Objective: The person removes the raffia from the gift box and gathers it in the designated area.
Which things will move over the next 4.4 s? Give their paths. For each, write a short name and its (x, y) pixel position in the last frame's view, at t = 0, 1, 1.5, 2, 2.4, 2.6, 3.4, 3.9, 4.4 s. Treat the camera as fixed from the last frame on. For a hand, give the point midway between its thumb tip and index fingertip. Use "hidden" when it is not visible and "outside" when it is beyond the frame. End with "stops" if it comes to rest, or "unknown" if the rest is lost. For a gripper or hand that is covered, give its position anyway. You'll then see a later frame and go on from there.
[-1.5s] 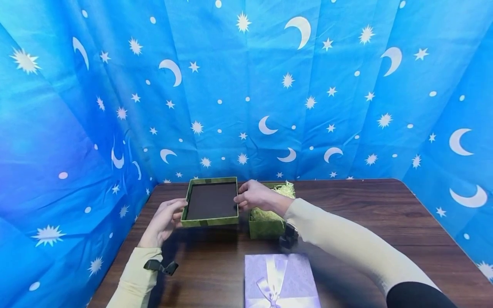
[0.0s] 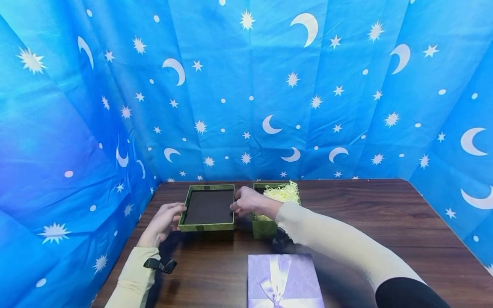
green gift box lid: (209, 207) (206, 212) (205, 213) (205, 215) (206, 216) (206, 218) (206, 221) stops
left hand: (190, 206) (188, 210) (188, 212) (189, 213) (189, 216) (190, 218) (189, 219) (191, 212) (210, 203)
right hand: (236, 205) (234, 211) (236, 213) (235, 213) (235, 214) (235, 214) (230, 219) (231, 207) (240, 194)

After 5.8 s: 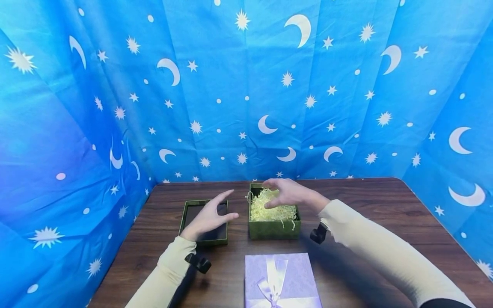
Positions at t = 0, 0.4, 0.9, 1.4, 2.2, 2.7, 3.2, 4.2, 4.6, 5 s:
bunch of pale yellow raffia: (273, 207) (273, 207) (273, 207) (267, 210) (264, 211) (265, 211) (265, 212) (262, 211) (264, 208) (268, 205)
left hand: (239, 201) (248, 202) (255, 205) (259, 208) stops
right hand: (266, 196) (267, 202) (267, 208) (264, 211) (262, 213) (264, 213) (262, 214) (266, 211) (270, 206) (273, 200)

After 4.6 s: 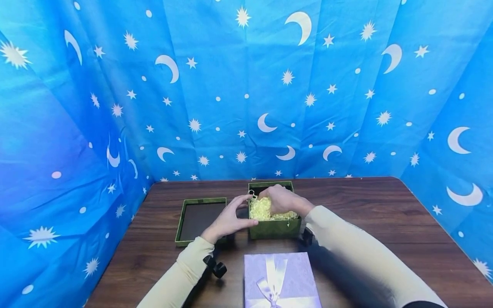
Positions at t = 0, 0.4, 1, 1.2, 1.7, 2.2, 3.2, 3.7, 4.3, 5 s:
bunch of pale yellow raffia: (267, 210) (269, 207) (272, 202) (274, 201) (280, 197) (285, 192) (306, 184) (316, 184) (328, 186) (338, 193)
right hand: (269, 205) (272, 199) (278, 192) (280, 189) (286, 183) (292, 178) (315, 170) (327, 170) (332, 173) (348, 181)

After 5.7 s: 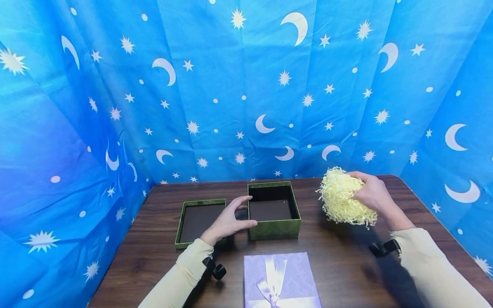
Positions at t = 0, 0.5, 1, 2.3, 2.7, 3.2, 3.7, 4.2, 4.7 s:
bunch of pale yellow raffia: (346, 198) (351, 202) (354, 208) (355, 207) (354, 209) (354, 212) stops
right hand: (354, 186) (360, 190) (362, 196) (364, 194) (364, 196) (362, 200) (363, 202) (359, 200) (356, 197)

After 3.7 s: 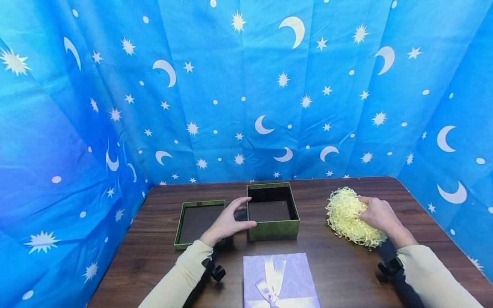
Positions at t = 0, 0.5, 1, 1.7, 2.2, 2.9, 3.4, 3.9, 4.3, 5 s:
left hand: (257, 209) (257, 209) (257, 208) (253, 211) (249, 216) (246, 229) (246, 240) (245, 251) (246, 259) (245, 270)
right hand: (363, 207) (359, 204) (356, 201) (356, 196) (354, 201) (342, 212) (331, 224) (325, 240) (320, 249) (315, 267)

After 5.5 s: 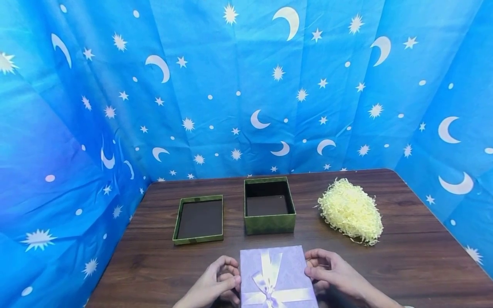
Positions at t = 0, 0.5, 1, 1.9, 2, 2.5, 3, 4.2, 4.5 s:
purple gift box lid with ribbon bow: (276, 283) (276, 283) (276, 283) (277, 276) (277, 275) (277, 274) (278, 272) (277, 270) (277, 267)
left hand: (243, 273) (246, 275) (246, 273) (248, 259) (248, 259) (248, 258) (248, 255) (247, 252) (246, 250)
right hand: (308, 264) (307, 265) (307, 264) (307, 253) (307, 252) (307, 250) (308, 247) (308, 244) (308, 242)

